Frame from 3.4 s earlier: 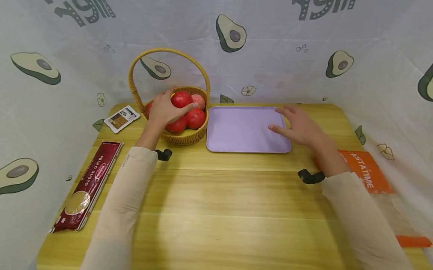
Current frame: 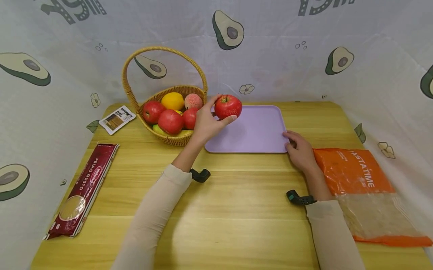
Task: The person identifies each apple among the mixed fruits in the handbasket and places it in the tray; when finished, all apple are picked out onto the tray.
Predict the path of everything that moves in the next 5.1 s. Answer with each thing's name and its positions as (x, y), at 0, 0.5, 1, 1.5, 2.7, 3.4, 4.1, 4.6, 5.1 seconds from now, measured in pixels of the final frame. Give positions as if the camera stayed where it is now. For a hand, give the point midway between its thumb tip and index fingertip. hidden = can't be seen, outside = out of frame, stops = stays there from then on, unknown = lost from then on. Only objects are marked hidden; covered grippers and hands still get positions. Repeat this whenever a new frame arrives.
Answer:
left hand: (236, 104) (238, 105) (237, 105) (238, 105) (203, 108) (190, 111) (188, 114) (185, 117) (183, 115)

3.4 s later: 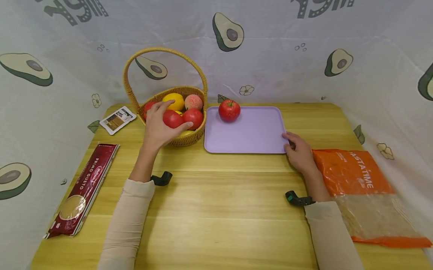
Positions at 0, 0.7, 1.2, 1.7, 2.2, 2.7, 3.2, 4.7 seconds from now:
red apple: (171, 121) (172, 121) (172, 120) (171, 119) (174, 117) (186, 115) (208, 113) (258, 111)
left hand: (190, 112) (188, 115) (186, 117) (183, 116) (185, 113) (196, 110) (218, 108) (266, 107)

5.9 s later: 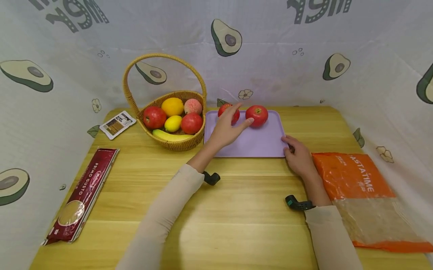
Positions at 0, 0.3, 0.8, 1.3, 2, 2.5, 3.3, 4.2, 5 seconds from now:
red apple: (191, 124) (191, 124) (191, 124) (191, 124) (191, 124) (192, 122) (191, 119) (191, 116) (214, 121)
left hand: (256, 111) (237, 114) (205, 114) (200, 113) (199, 114) (198, 116) (198, 116) (200, 113) (224, 118)

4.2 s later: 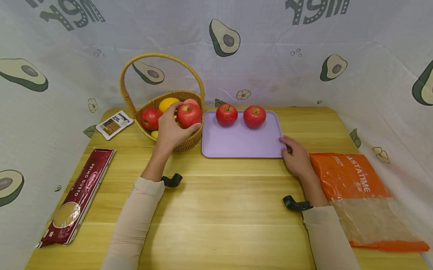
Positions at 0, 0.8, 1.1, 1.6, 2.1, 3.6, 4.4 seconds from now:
red apple: (189, 116) (212, 122) (220, 125) (227, 130) (226, 133) stops
left hand: (198, 113) (222, 119) (229, 123) (235, 129) (235, 131) (185, 113) (168, 113)

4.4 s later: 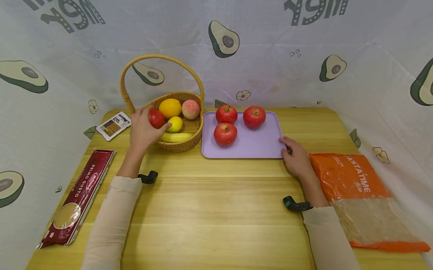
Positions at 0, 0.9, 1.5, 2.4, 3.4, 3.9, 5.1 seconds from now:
red apple: (154, 119) (154, 118) (156, 117) (163, 117) (212, 122) (243, 129) (257, 136)
left hand: (168, 114) (162, 117) (164, 116) (172, 111) (226, 117) (256, 125) (268, 132)

